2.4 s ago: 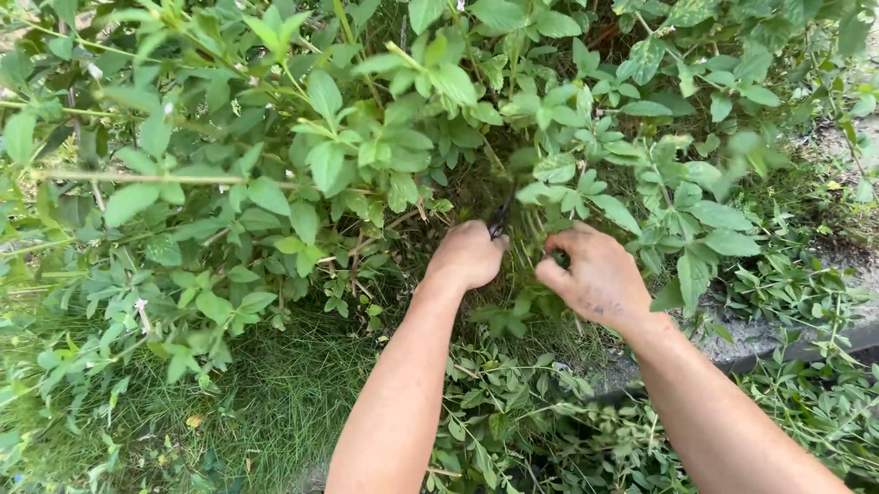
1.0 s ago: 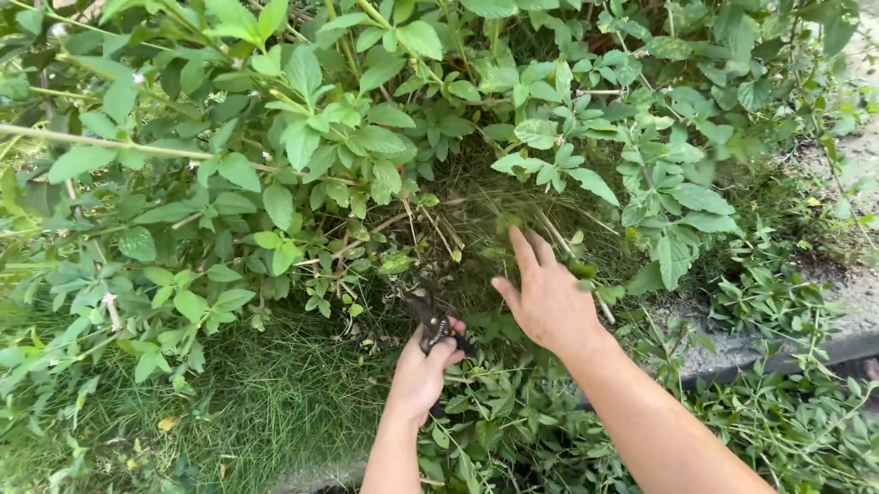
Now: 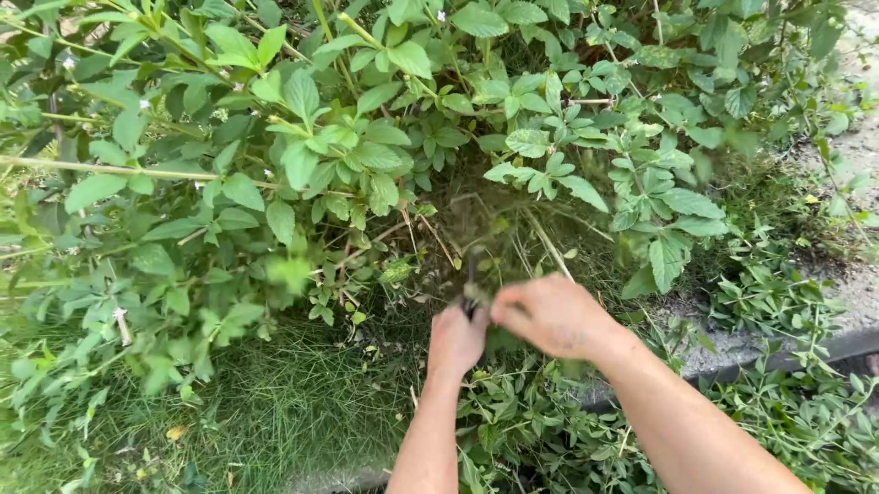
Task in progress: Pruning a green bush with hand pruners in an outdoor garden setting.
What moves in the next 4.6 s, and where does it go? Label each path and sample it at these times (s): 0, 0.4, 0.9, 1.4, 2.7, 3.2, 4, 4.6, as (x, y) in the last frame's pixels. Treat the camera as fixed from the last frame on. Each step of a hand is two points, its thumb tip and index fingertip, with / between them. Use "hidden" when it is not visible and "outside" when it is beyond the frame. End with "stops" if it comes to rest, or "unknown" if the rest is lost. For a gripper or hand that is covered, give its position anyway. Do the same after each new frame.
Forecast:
black hand pruners: (471, 299) (461, 333) (509, 264) (501, 271) (441, 340) (480, 299) (481, 292) (441, 343)
left hand: (481, 308)/(478, 314) (472, 337)/(473, 334) (516, 270)/(518, 280) (515, 280)/(510, 299) (456, 342)/(455, 341) (488, 323)/(491, 325) (483, 292)/(484, 299) (448, 353)/(457, 353)
right hand: (498, 309)/(504, 311) (508, 275)/(520, 234) (547, 274)/(553, 260) (550, 279)/(552, 264) (506, 258)/(509, 261) (503, 273)/(505, 271) (506, 280)/(508, 278) (464, 367)/(460, 318)

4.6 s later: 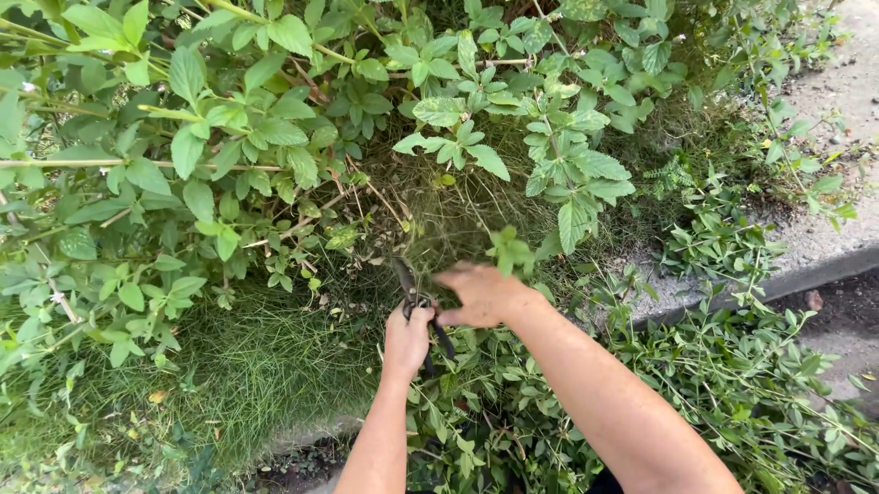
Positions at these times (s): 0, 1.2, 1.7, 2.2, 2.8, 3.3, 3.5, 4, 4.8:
black hand pruners: (416, 301) (395, 307) (431, 314) (395, 332) (299, 335) (276, 343) (276, 344) (251, 349) (148, 340)
left hand: (424, 310)/(433, 310) (411, 308)/(410, 290) (446, 321)/(445, 301) (414, 323)/(417, 328) (318, 336)/(310, 320) (293, 338)/(279, 328) (293, 340)/(278, 328) (262, 341)/(270, 320) (156, 330)/(143, 325)
right hand: (438, 322)/(433, 276) (434, 274)/(447, 236) (468, 267)/(465, 260) (412, 318)/(407, 293) (380, 354)/(367, 323) (320, 350)/(312, 321) (284, 358)/(275, 325) (216, 354)/(210, 313) (249, 344)/(249, 312)

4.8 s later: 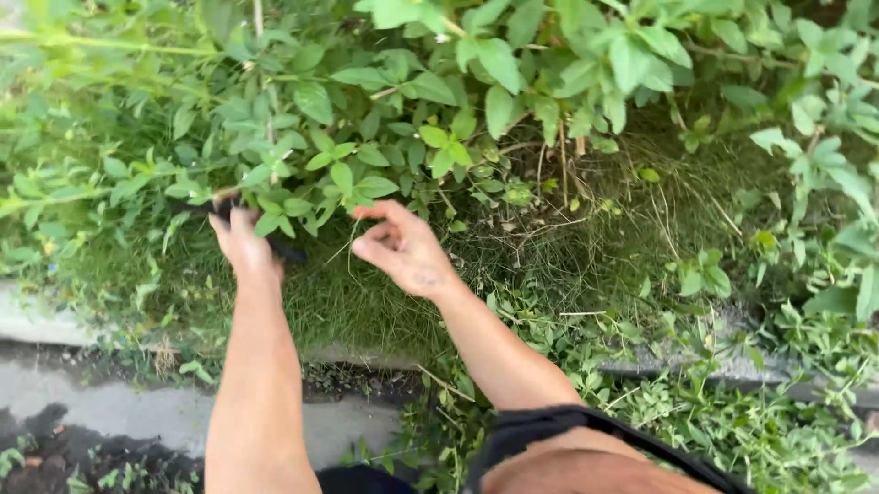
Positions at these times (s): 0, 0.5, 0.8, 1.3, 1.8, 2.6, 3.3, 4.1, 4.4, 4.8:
black hand pruners: (231, 211) (252, 173) (331, 261) (435, 299) (370, 278) (412, 273) (364, 276) (329, 276) stops
small leafy sprig: hidden hidden (289, 239) (451, 275) (455, 294) hidden hidden hidden hidden hidden
left hand: (241, 204)/(229, 194) (275, 181)/(255, 149) (359, 265)/(336, 235) (436, 310)/(438, 285) (380, 290)/(382, 269) (420, 284)/(415, 275) (374, 275)/(381, 267) (338, 275)/(344, 263) (338, 277)/(344, 264) (334, 278)/(336, 266)
right hand: (355, 248)/(357, 216) (367, 266)/(367, 239) (386, 239)/(379, 232) (428, 253)/(423, 251) (424, 255)/(429, 260) (427, 259)/(434, 255) (456, 338)/(444, 326) (334, 208)/(341, 187) (343, 213)/(346, 195) (403, 253)/(403, 239)

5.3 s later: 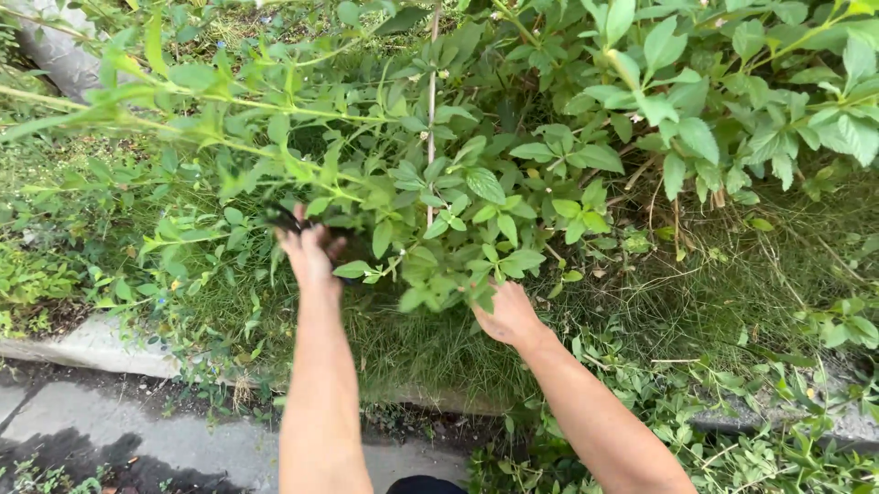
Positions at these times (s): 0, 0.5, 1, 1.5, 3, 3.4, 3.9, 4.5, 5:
black hand pruners: (305, 229) (351, 219) (345, 233) hidden (468, 375) (515, 406) (522, 434) (495, 431) (479, 412)
long leafy branch: hidden hidden (293, 218) (471, 363) (564, 370) (573, 417) (573, 417) hidden hidden
left hand: (316, 230)/(286, 212) (348, 168)/(320, 149) (348, 191)/(338, 182) (471, 375)/(471, 357) (469, 389)/(463, 388) (518, 412)/(520, 401) (505, 449)/(508, 441) (496, 449)/(485, 436) (488, 426)/(479, 415)
right hand: (477, 294)/(470, 289) (486, 306)/(478, 292) (503, 299)/(496, 301) (460, 310)/(448, 293) (545, 286)/(549, 300) (530, 296)/(534, 312) (529, 287)/(526, 294) (506, 291)/(519, 279) (487, 300)/(487, 311)

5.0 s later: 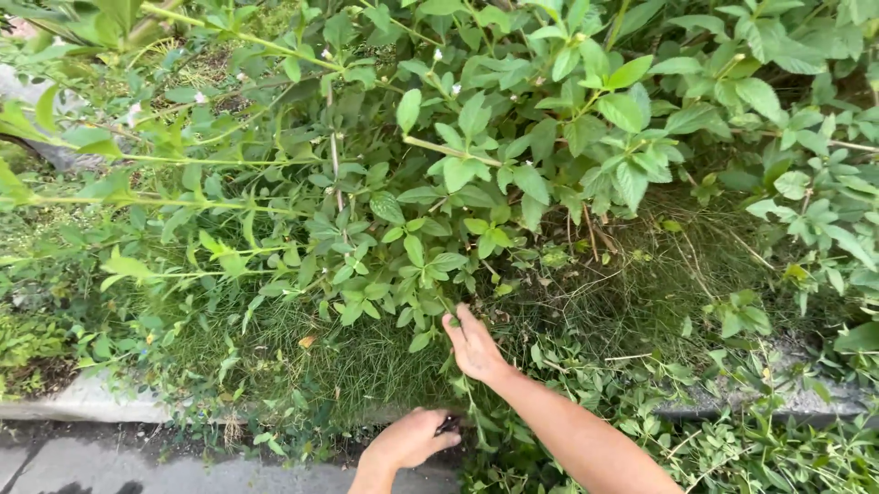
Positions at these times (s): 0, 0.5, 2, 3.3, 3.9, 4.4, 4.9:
black hand pruners: (448, 425) (445, 414) (420, 411) (401, 404) (416, 368) (428, 336) (420, 347)
thin leafy stem: hidden hidden (444, 381) (443, 363) (461, 390) (489, 394) (472, 418)
left hand: (456, 438)/(448, 429) (452, 421)/(439, 426) (429, 418)/(429, 406) (416, 412)/(409, 404) (427, 378)/(428, 366) (437, 338)/(440, 327) (430, 351)/(435, 357)
right hand: (447, 317)/(450, 327) (442, 327)/(447, 335) (425, 346)/(438, 349) (441, 316)/(448, 329) (440, 361)/(457, 363) (461, 367)/(475, 364) (493, 447)/(489, 428)

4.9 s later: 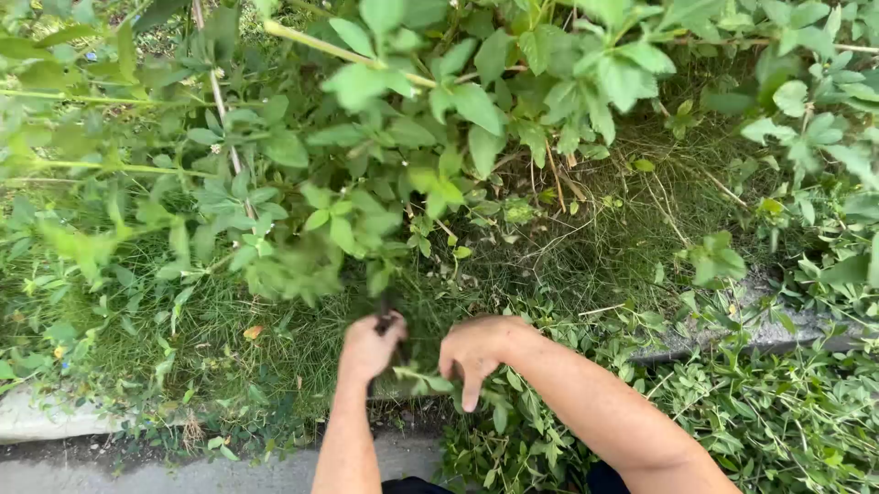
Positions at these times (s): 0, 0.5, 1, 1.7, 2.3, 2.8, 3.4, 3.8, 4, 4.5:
black hand pruners: (383, 318) (284, 299) hidden hidden (365, 338) (380, 326) (397, 313) (295, 316) (306, 307) (341, 316)
long leafy shoot: hidden (127, 219) (127, 219) (493, 394) (488, 392) (497, 391) hidden hidden hidden hidden
left hand: (394, 321)/(401, 327) (289, 285)/(284, 270) (224, 213)/(242, 201) (424, 368)/(411, 361) (378, 343)/(378, 315) (413, 309)/(405, 291) (406, 313)/(402, 306) (315, 304)/(306, 291) (284, 276)/(279, 265) (321, 272)/(326, 269)
right hand: (466, 409)/(461, 391) (393, 338)/(395, 315) (386, 324)/(386, 304) (404, 311)/(400, 301) (415, 299)/(422, 286) (420, 298)/(423, 291) (419, 321)/(420, 316) (412, 367)/(401, 346) (404, 340)/(400, 321) (408, 303)/(403, 287)

